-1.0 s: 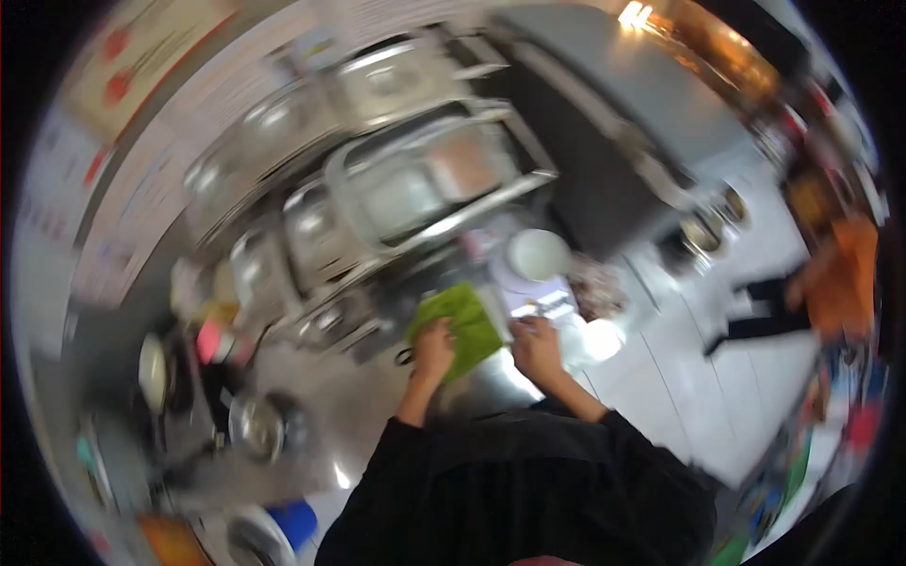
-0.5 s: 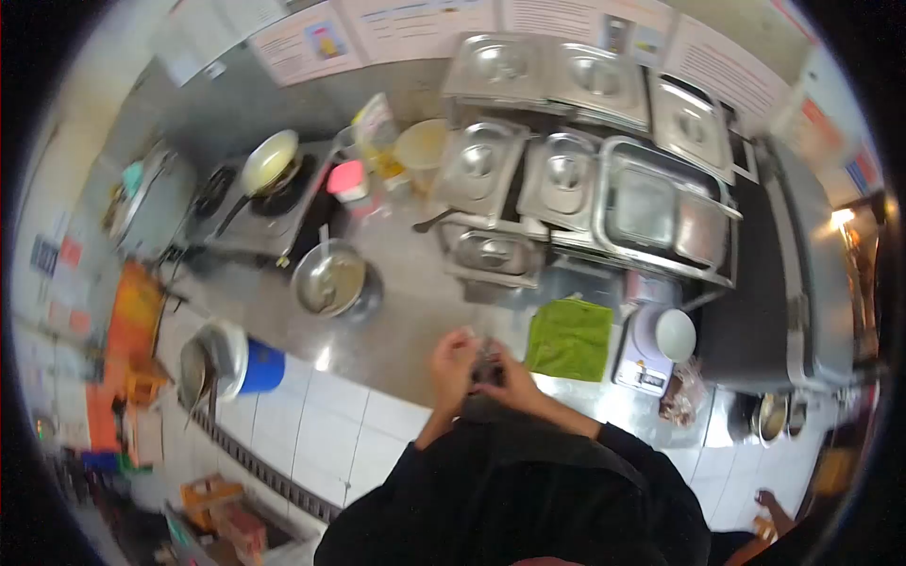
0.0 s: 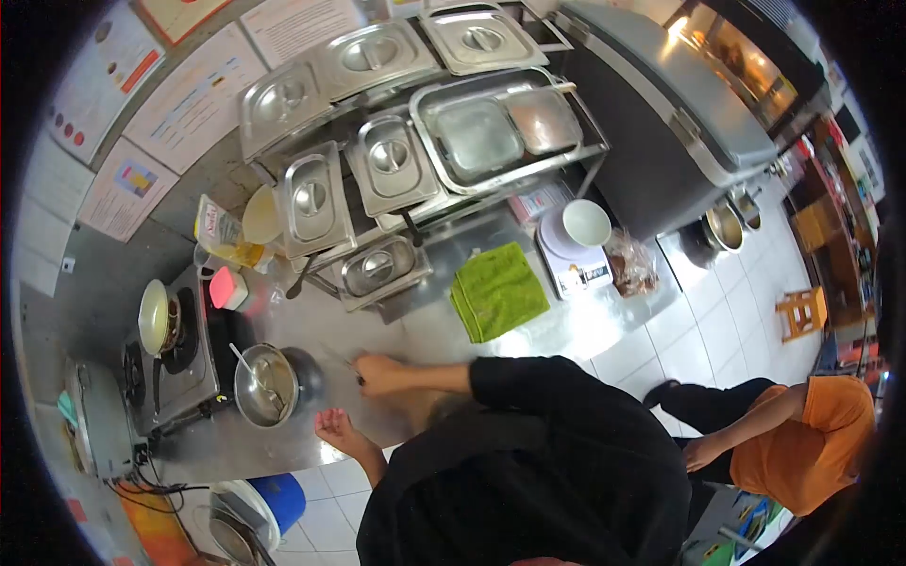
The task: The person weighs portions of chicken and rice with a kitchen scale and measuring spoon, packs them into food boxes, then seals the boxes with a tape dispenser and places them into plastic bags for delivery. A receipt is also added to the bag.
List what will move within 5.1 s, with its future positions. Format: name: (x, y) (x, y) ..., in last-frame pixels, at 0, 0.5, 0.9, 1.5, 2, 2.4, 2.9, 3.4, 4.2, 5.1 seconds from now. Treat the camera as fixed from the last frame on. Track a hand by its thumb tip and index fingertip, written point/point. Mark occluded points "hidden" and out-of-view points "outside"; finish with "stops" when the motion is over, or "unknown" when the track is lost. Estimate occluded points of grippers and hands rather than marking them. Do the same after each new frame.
black-handled scissors: (348, 365) (281, 323) (281, 323) (281, 323) (281, 323) (281, 323) (281, 323) hidden hidden hidden
metal tray of sauce packets: hidden hidden hidden hidden (479, 224) (505, 228) (542, 291) (691, 355) (787, 342) (810, 227)
left hand: (339, 412)/(320, 412) (390, 388)/(381, 381) (491, 222)/(479, 203) (456, 184)/(445, 184) (458, 203)/(452, 200) (477, 260)/(469, 250) (482, 309)/(499, 291) (672, 324)/(676, 333) (779, 294)/(777, 287) (794, 197)/(794, 191)
right hand: (363, 391)/(357, 371) (505, 208)/(498, 205) (541, 147)/(536, 148) (521, 185)/(515, 185) (515, 190)/(506, 191) (529, 234)/(524, 224) (585, 326)/(580, 317) (701, 400)/(698, 391) (790, 355)/(786, 353) (817, 234)/(815, 233)

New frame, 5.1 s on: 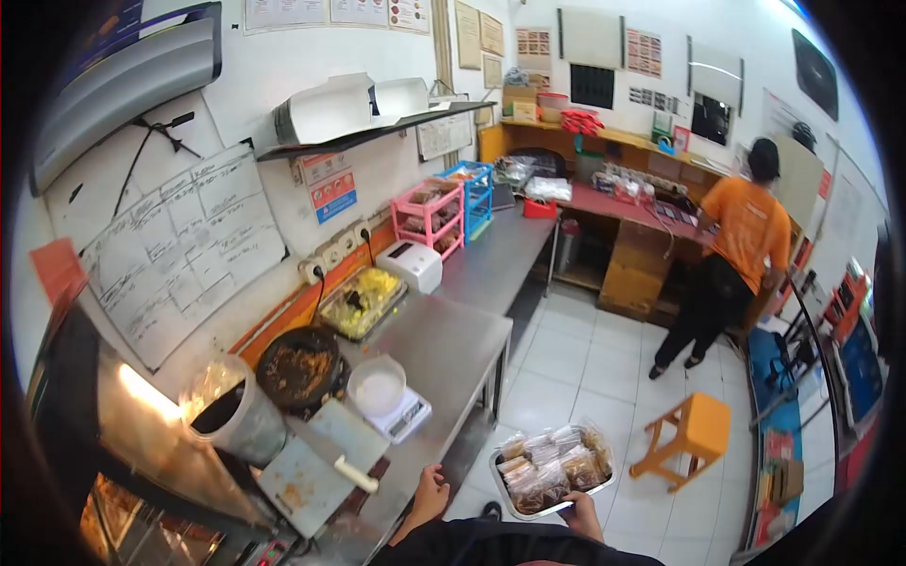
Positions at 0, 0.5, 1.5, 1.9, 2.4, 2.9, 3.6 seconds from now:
metal tray of sauce packets: (552, 471) (539, 291) (485, 262) stops
left hand: (445, 483)/(440, 467) (487, 333)/(478, 323) (455, 310)/(449, 312) (451, 316)/(446, 316) (456, 181)/(455, 177) (460, 175)/(458, 171) (449, 185)/(442, 176)
right hand: (566, 495)/(562, 491) (549, 295)/(549, 294) (437, 197)/(437, 196) (444, 181)/(444, 182) (442, 183)/(440, 183) (438, 187)/(430, 185) (456, 176)/(459, 176)

